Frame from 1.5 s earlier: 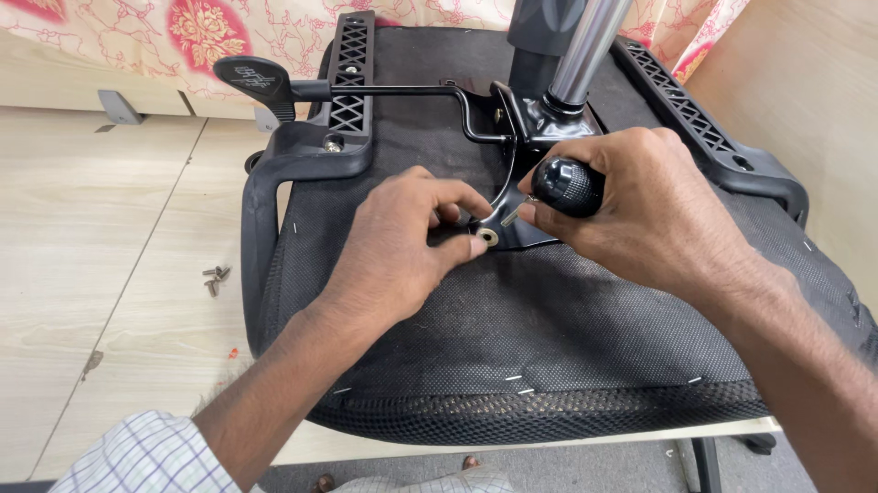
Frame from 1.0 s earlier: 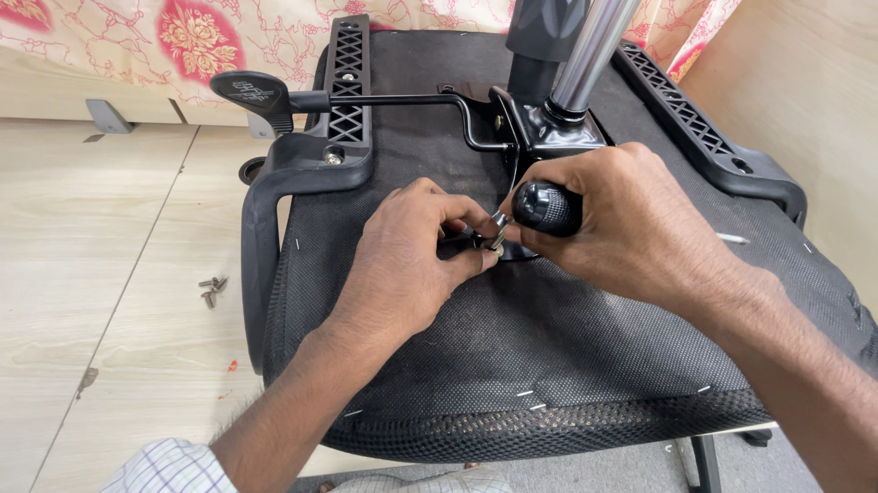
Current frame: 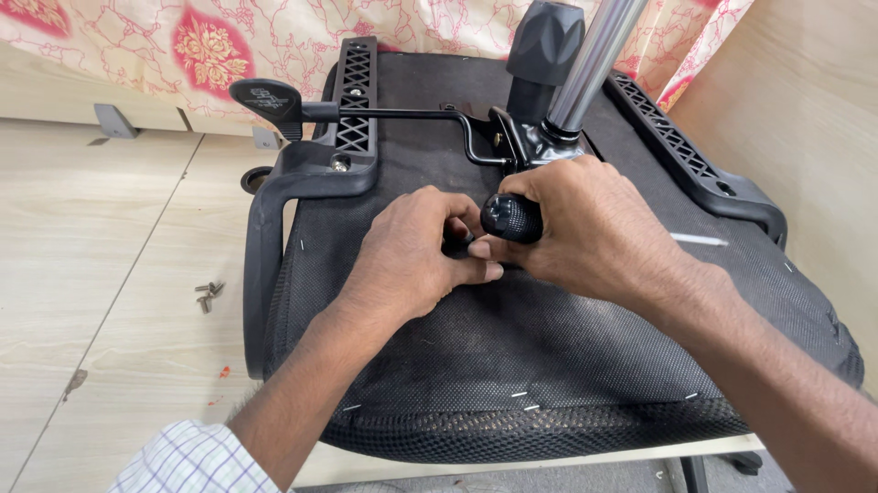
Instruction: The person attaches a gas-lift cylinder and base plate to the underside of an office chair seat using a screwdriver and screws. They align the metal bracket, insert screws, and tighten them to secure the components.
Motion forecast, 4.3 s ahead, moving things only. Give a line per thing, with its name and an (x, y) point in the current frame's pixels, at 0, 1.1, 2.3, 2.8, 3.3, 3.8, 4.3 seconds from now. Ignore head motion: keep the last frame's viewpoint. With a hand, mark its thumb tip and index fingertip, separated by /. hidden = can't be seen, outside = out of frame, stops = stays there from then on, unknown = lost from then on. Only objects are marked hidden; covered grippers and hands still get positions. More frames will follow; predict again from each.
black-handled screwdriver: (538, 222) (643, 52) (579, 58) (569, 75) (559, 81) (562, 89) (561, 81)
left hand: (500, 281)/(473, 241) (506, 255)/(485, 235) (503, 255)/(489, 239) (502, 253)/(488, 238) (503, 254)/(492, 231) (521, 241)/(490, 230) (521, 236)/(503, 223)
right hand: (470, 257)/(523, 244) outside (531, 61)/outside (543, 88)/(567, 8) (509, 89)/(573, 59) (502, 86)/(575, 13) (526, 87)/(555, 32)

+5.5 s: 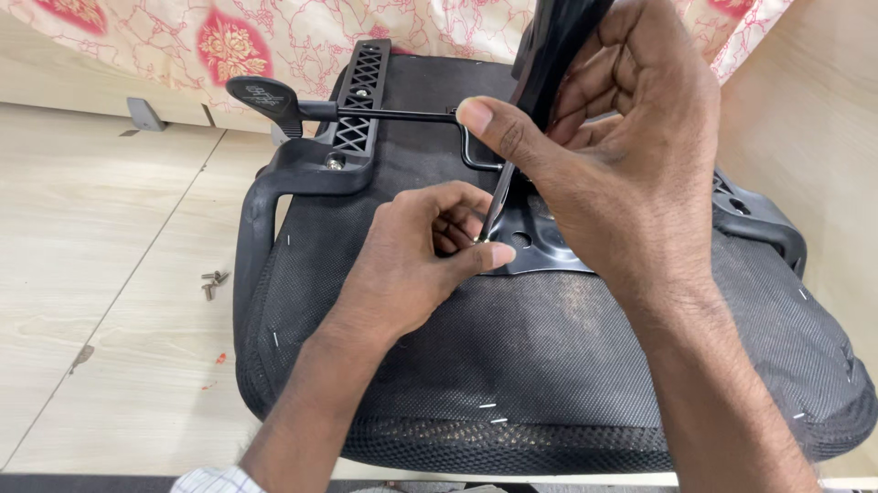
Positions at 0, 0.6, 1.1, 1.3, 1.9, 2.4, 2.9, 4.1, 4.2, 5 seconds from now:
black-handled screwdriver: (532, 99) (525, 98) (528, 122) (534, 112) (521, 124) (531, 119) (524, 124) (536, 131) (535, 129) (528, 120)
small silver screw: hidden (485, 245) (476, 264) (474, 268) (473, 262) (473, 265) (479, 256) (482, 259) (472, 269) (473, 267)
left hand: (514, 255)/(492, 224) (502, 256)/(482, 247) (513, 254)/(481, 245) (516, 259)/(483, 247) (512, 242)/(492, 221) (504, 235)/(499, 224) (501, 280)/(473, 256) (497, 292)/(478, 257) (482, 303)/(463, 249) (338, 314)/(344, 316)
right hand: (478, 105)/(570, 56) (511, 113)/(520, 58) (484, 128)/(539, 90) (499, 118)/(533, 77) (484, 136)/(540, 92) (497, 181)/(515, 116) (495, 184)/(535, 113) (481, 186)/(499, 168) (479, 185)/(497, 169) (475, 182)/(494, 164)

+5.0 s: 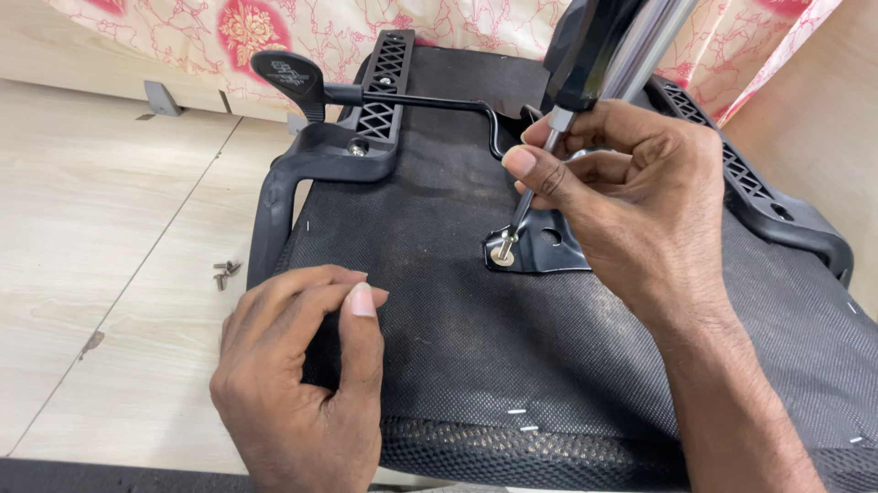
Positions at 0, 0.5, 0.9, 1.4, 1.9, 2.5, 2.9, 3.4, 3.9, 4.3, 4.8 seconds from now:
black-handled screwdriver: (573, 90) (569, 87) (576, 92) (577, 95) (574, 92) (565, 91) (583, 102) (583, 116) (580, 110) (570, 99) (561, 103)
left hand: (366, 292)/(371, 294) (384, 303)/(375, 307) (379, 302)/(371, 297) (480, 278)/(448, 229) (551, 261)/(505, 224) (528, 256)/(502, 238) (537, 251)/(491, 239) (529, 250)/(511, 231) (539, 253)/(502, 233) (534, 252)/(500, 239) (532, 258)/(498, 244)
right hand: (513, 156)/(532, 140) (516, 165)/(533, 147) (520, 174)/(532, 154) (517, 173)/(527, 158) (523, 163)/(519, 159) (531, 179)/(535, 164) (528, 185)/(549, 168) (531, 186)/(525, 155) (528, 184)/(543, 157) (524, 180)/(541, 154) (525, 187)/(550, 162)

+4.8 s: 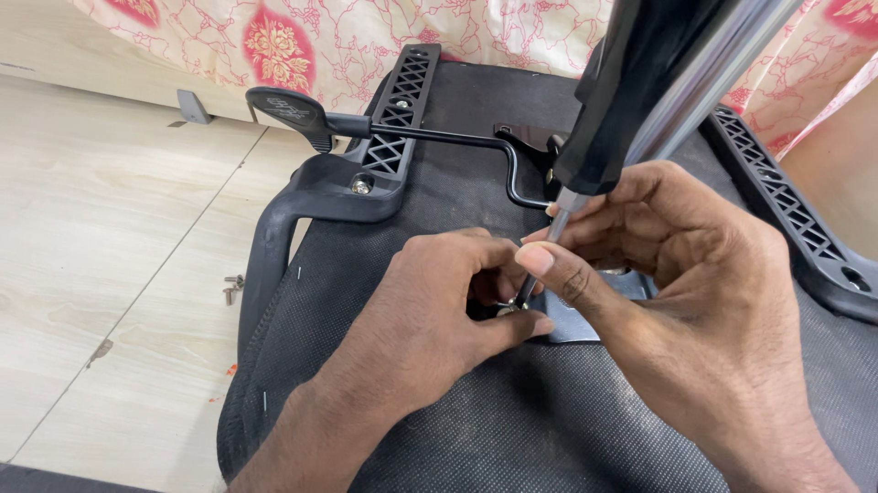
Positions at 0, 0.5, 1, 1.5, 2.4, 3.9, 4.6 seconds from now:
black-handled screwdriver: (591, 157) (601, 141) (595, 137) (579, 154) (591, 139) (585, 153) (597, 162)
left hand: (548, 331)/(510, 306) (547, 315)/(513, 297) (540, 320)/(518, 308) (543, 330)/(506, 298) (537, 316)/(519, 301) (528, 293)/(535, 290) (543, 330)/(523, 298)
right hand: (543, 253)/(575, 222) (549, 244)/(567, 204) (562, 231)/(571, 192) (541, 237)/(580, 199) (547, 240)/(546, 183) (552, 241)/(558, 196) (539, 246)/(560, 194)

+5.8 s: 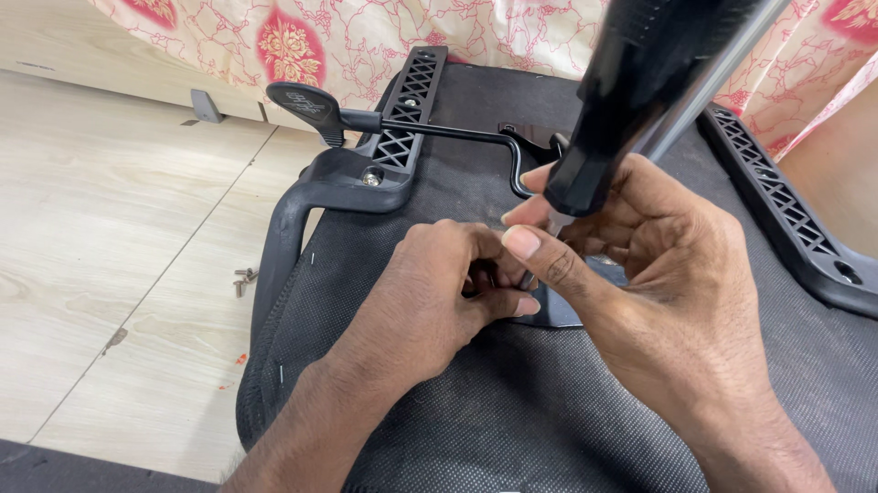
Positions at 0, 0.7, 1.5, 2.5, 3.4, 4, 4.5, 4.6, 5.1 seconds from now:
black-handled screwdriver: (583, 175) (598, 152) (602, 158) (628, 154) (627, 157) (625, 155) (614, 165) (609, 162) (598, 148)
right hand: (520, 240)/(538, 192) (552, 235)/(562, 134) (527, 232)/(566, 179) (548, 233)/(573, 150) (549, 230)/(594, 150) (627, 156)/(617, 116) (607, 161)/(617, 68) (612, 164)/(618, 55) (544, 176)/(590, 123)

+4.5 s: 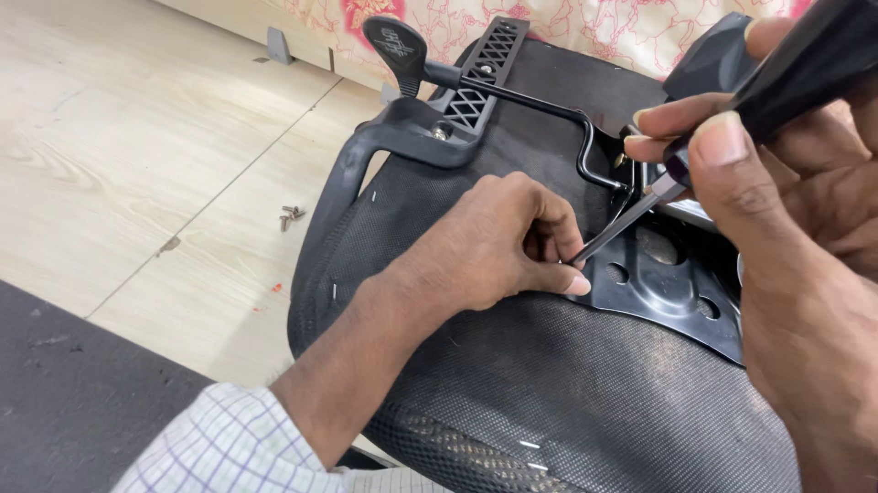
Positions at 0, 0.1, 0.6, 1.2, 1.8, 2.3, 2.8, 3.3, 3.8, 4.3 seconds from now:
black-handled screwdriver: (716, 145) (714, 140) (700, 130) (705, 140) (739, 182) (719, 151) (726, 145) (730, 155) (728, 162) (722, 150)
left hand: (583, 293)/(567, 267) (582, 295)/(566, 269) (576, 294)/(564, 273) (583, 293)/(576, 276) (584, 300)/(579, 277) (585, 293)/(576, 278) (584, 294)/(576, 282) (592, 301)/(580, 275) stops
right hand: (715, 137)/(745, 48) (722, 138)/(752, 34) (637, 148)/(696, 104) (688, 169)/(717, 93) (644, 199)/(685, 172) (699, 173)/(709, 112) (682, 174)/(724, 90) (672, 182)/(732, 112) (706, 186)/(744, 115) (695, 173)/(723, 108)

